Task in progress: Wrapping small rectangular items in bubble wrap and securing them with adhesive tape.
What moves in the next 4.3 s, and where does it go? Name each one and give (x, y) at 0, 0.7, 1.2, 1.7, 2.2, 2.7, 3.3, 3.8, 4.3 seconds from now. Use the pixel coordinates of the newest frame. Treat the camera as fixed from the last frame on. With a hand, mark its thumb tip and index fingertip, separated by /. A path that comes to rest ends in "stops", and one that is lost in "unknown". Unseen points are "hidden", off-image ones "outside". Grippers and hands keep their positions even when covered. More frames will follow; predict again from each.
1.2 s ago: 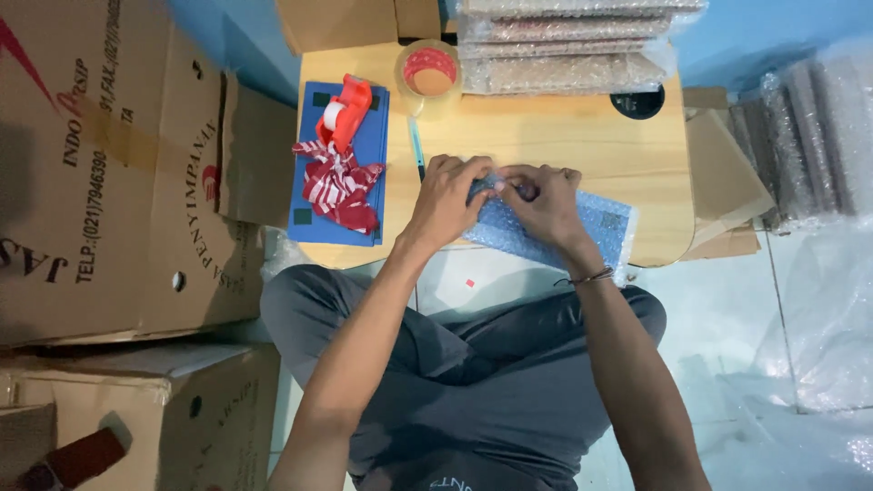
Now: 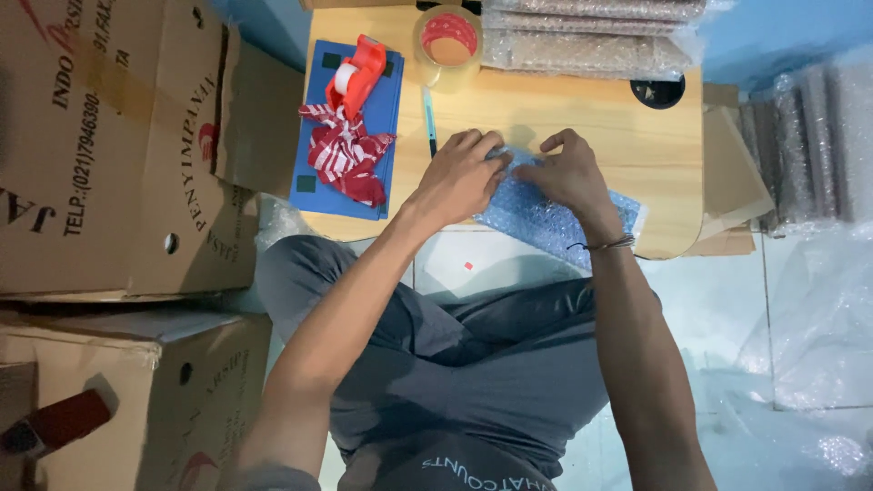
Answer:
blue rectangular item in bubble wrap: (557, 211) (555, 213) (553, 211) (551, 215) (550, 213) (549, 213) (551, 218) (557, 236) (564, 221)
left hand: (504, 173)/(504, 168) (502, 181)/(511, 162) (508, 211)/(503, 173) (504, 239)/(477, 199) (504, 241)/(478, 201) (505, 241)/(478, 200) (487, 243)/(490, 209) (494, 247)/(505, 232) (497, 244)/(506, 234)
right hand: (519, 173)/(544, 155) (518, 170)/(539, 164) (591, 169)/(610, 171) (623, 247)/(671, 244) (535, 235)/(567, 206) (531, 238)/(567, 205) (592, 279)/(598, 252) (636, 291)/(616, 282) (623, 273)/(606, 309)

